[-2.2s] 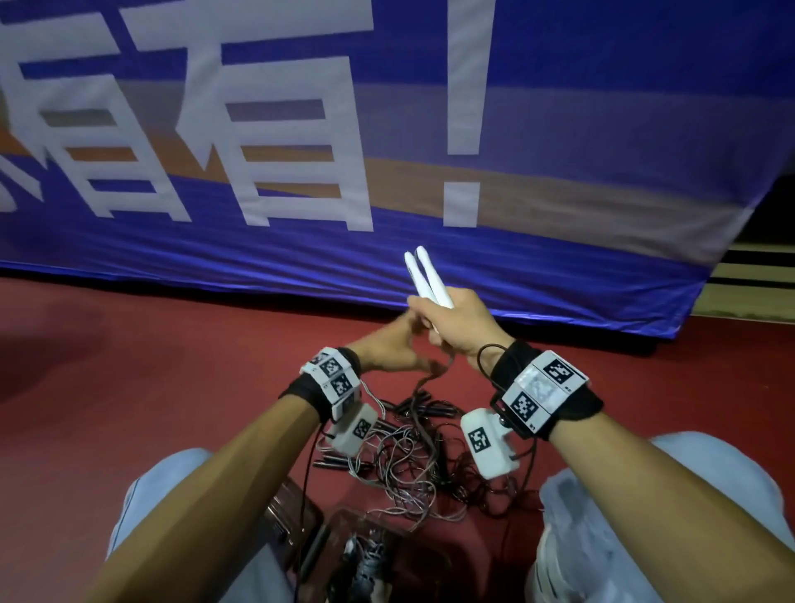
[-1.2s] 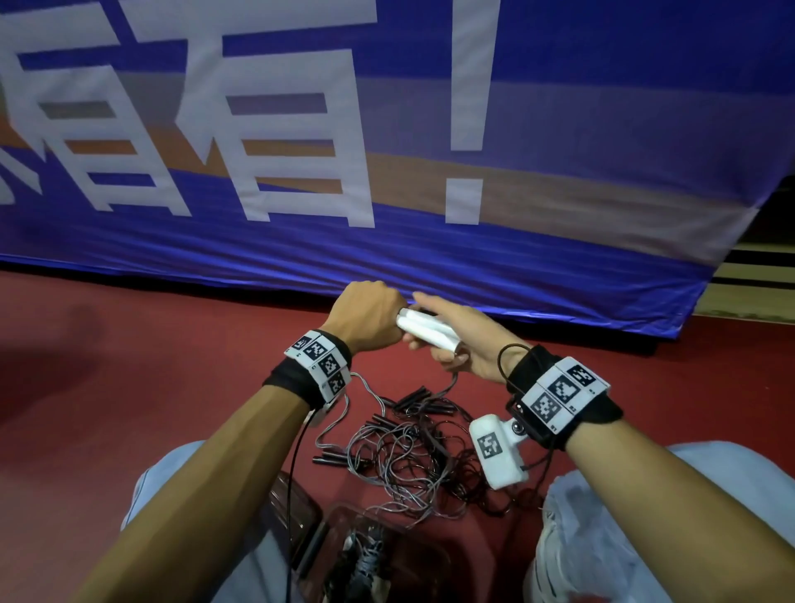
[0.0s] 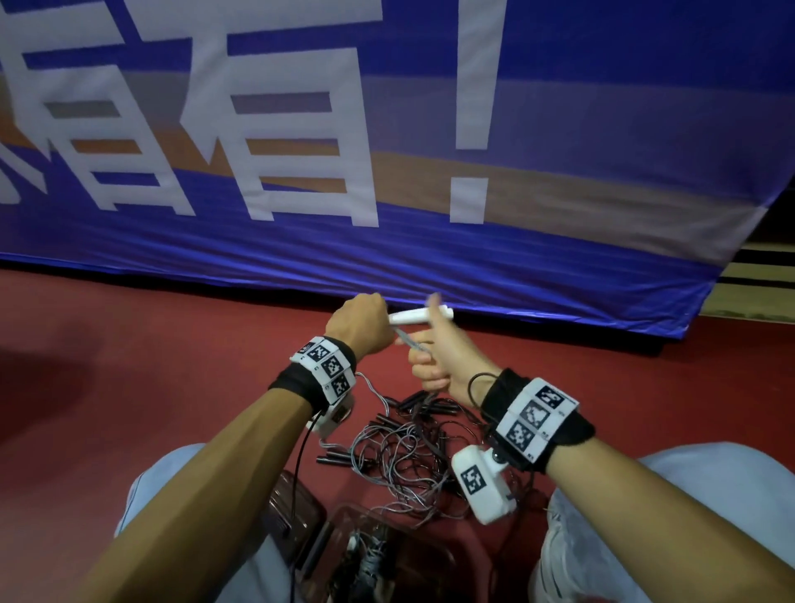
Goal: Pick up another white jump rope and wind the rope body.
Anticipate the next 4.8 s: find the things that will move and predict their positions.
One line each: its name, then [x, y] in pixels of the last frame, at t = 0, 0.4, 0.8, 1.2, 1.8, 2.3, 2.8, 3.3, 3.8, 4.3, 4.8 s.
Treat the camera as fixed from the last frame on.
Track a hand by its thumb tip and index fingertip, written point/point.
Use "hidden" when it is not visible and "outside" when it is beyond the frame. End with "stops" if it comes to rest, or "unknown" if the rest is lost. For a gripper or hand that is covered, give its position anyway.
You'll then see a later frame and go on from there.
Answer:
white-handled jump rope with gray cord: [402, 318] [427, 363] [429, 341] [401, 310] [415, 330] [429, 372] [419, 376] [410, 354] [402, 302] [411, 334] [422, 354]
left hand: [389, 328]/[379, 323] [416, 359]/[396, 359] [423, 341]/[408, 344] [387, 319]/[385, 325] [423, 347]/[390, 346] [416, 374]/[401, 369] [408, 363]/[398, 360] [400, 349]/[388, 346] [393, 320]/[378, 325] [401, 338]/[390, 342] [416, 357]/[393, 350]
right hand: [427, 297]/[396, 345] [433, 343]/[469, 344] [435, 316]/[459, 335] [404, 318]/[409, 348] [412, 331]/[422, 355] [415, 362]/[453, 354] [405, 368]/[433, 378] [397, 327]/[440, 361] [411, 315]/[418, 338] [414, 339]/[430, 352] [408, 349]/[441, 344]

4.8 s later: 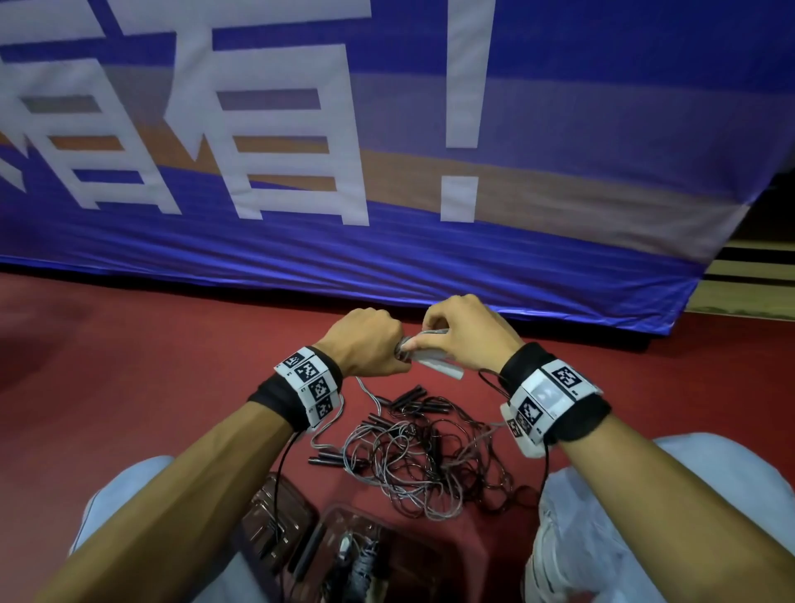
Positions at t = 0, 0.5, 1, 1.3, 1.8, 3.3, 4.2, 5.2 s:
white-handled jump rope with gray cord: [414, 353] [406, 356] [418, 348] [410, 333] [397, 290] [391, 340] [402, 343] [406, 348]
left hand: [408, 357]/[384, 350] [388, 352]/[369, 344] [413, 333]/[389, 331] [408, 314]/[387, 317] [397, 304]/[381, 316] [399, 371]/[365, 349] [404, 341]/[375, 332] [394, 329]/[382, 335]
right hand: [400, 349]/[433, 344] [393, 343]/[429, 361] [406, 325]/[420, 371] [404, 301]/[410, 352] [412, 292]/[417, 317] [389, 365]/[437, 335] [394, 351]/[400, 350] [397, 327]/[421, 358]

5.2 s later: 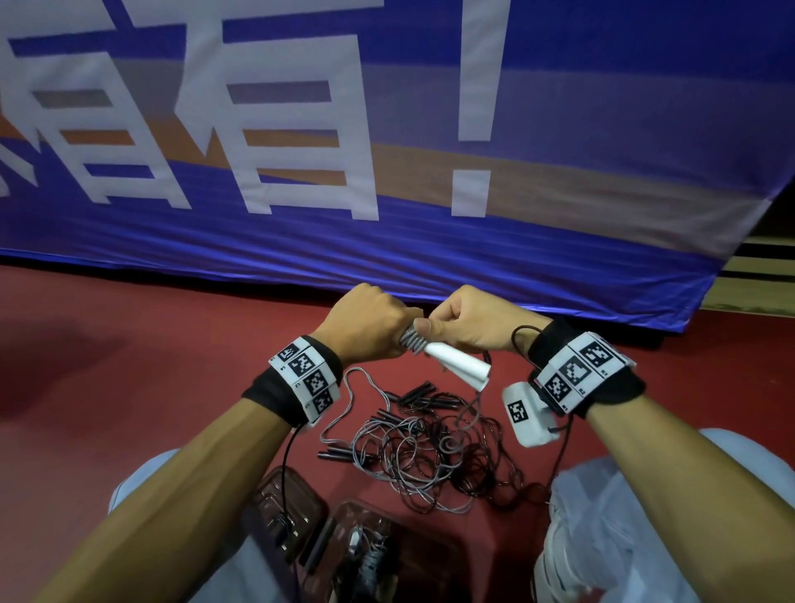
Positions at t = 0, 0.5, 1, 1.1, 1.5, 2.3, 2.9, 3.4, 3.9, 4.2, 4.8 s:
white-handled jump rope with gray cord: [422, 344] [410, 311] [404, 287] [402, 291] [415, 332] [414, 345] [414, 325] [392, 270] [404, 336] [413, 340] [405, 327]
left hand: [410, 325]/[397, 331] [408, 310]/[399, 322] [402, 307]/[384, 322] [400, 314]/[383, 319] [401, 336]/[390, 333] [402, 339]/[388, 333] [414, 319]/[405, 315] [394, 290]/[380, 306] [388, 343]/[377, 338] [393, 328]/[384, 325] [401, 310]/[390, 313]
right hand: [414, 323]/[437, 354] [420, 288]/[420, 330] [412, 296]/[404, 335] [409, 308]/[406, 342] [410, 342]/[449, 336] [401, 358]/[418, 367] [416, 297]/[425, 349] [411, 270]/[398, 305] [409, 338]/[437, 343] [419, 352]/[426, 333] [411, 312]/[405, 351]

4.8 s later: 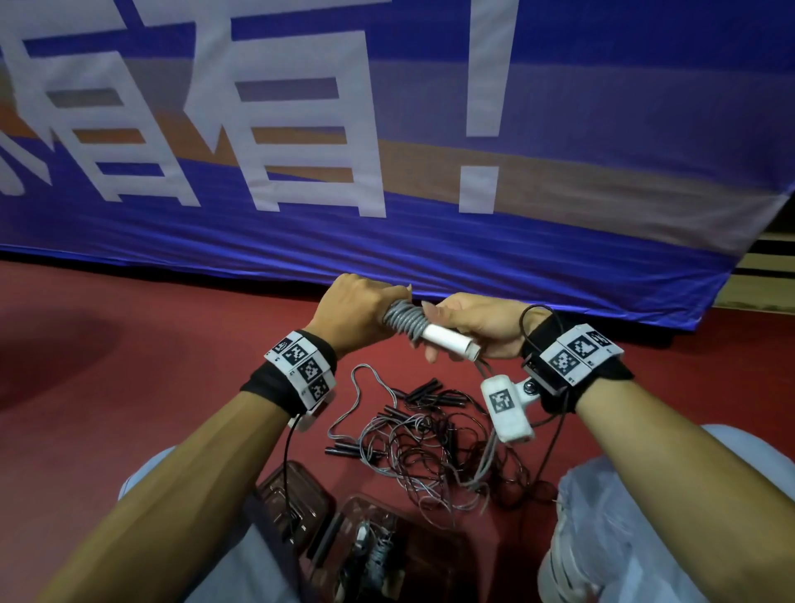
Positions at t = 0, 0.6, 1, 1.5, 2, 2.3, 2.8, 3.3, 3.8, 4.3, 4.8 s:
white-handled jump rope with gray cord: [412, 323] [398, 287] [406, 327] [403, 327] [407, 328] [403, 304] [394, 275] [408, 315] [403, 329] [391, 328] [388, 300]
left hand: [409, 307]/[398, 310] [383, 300]/[369, 301] [387, 330]/[376, 326] [381, 320]/[376, 312] [400, 306]/[387, 312] [395, 302]/[387, 304] [375, 290]/[365, 298] [387, 323]/[373, 322] [380, 320]/[366, 319] [365, 310]/[362, 310] [369, 300]/[365, 305]
right hand: [419, 308]/[412, 347] [414, 301]/[404, 320] [410, 339]/[446, 341] [402, 340]/[413, 349] [415, 320]/[410, 357] [420, 273]/[409, 328] [414, 275]/[393, 302] [427, 304]/[438, 338] [414, 339]/[428, 333] [409, 331]/[405, 351] [415, 281]/[396, 326]

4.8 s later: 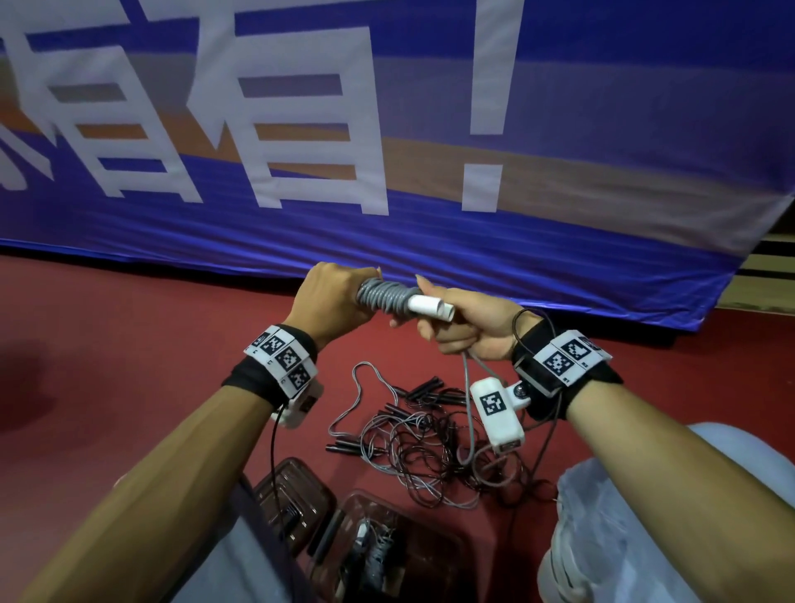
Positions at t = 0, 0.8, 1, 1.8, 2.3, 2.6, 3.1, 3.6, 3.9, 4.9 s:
white-handled jump rope with gray cord: [391, 297] [404, 306] [420, 322] [404, 304] [410, 288] [404, 282] [401, 311] [425, 352] [419, 354] [419, 299]
left hand: [372, 298]/[368, 302] [384, 321]/[373, 317] [398, 330]/[387, 328] [383, 308]/[367, 319] [392, 302]/[372, 315] [398, 308]/[384, 319] [388, 333]/[372, 334] [395, 347]/[384, 349] [393, 336]/[374, 335] [378, 318]/[373, 319]
right hand: [419, 279]/[400, 324] [432, 299]/[418, 314] [450, 287]/[440, 315] [415, 268]/[426, 298] [446, 259]/[457, 286] [442, 234]/[429, 284] [406, 327]/[403, 343] [408, 320]/[440, 343] [396, 327]/[436, 335] [394, 322]/[402, 345]

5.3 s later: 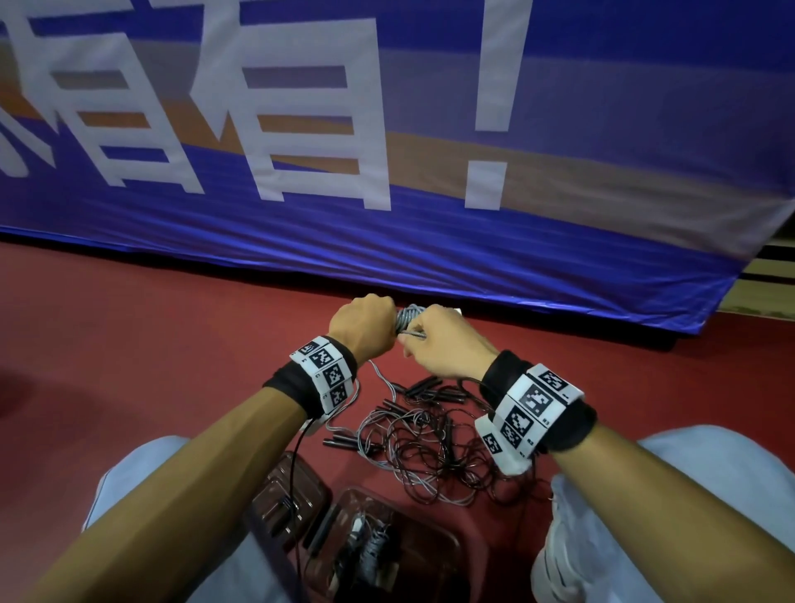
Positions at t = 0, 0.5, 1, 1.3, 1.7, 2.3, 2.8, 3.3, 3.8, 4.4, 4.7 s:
white-handled jump rope with gray cord: [412, 318] [444, 351] [452, 347] [444, 344] [445, 341] [462, 321] [456, 312] [450, 299] [447, 304] stops
left hand: [386, 327]/[380, 320] [409, 335]/[398, 333] [417, 328]/[406, 330] [385, 328]/[389, 324] [393, 329]/[404, 323] [415, 306]/[412, 332] [406, 307]/[420, 309] [438, 297]/[441, 297] [432, 289]/[444, 288] [430, 281]/[433, 275] [427, 271]/[428, 267]
right hand: [401, 334]/[421, 350] [418, 324]/[446, 324] [469, 307]/[435, 301] [437, 283]/[433, 301] [441, 279]/[435, 301] [431, 289]/[436, 291] [432, 285]/[418, 273] [460, 259]/[462, 271] [456, 250]/[447, 286] [450, 261]/[435, 258] [445, 257]/[435, 253]

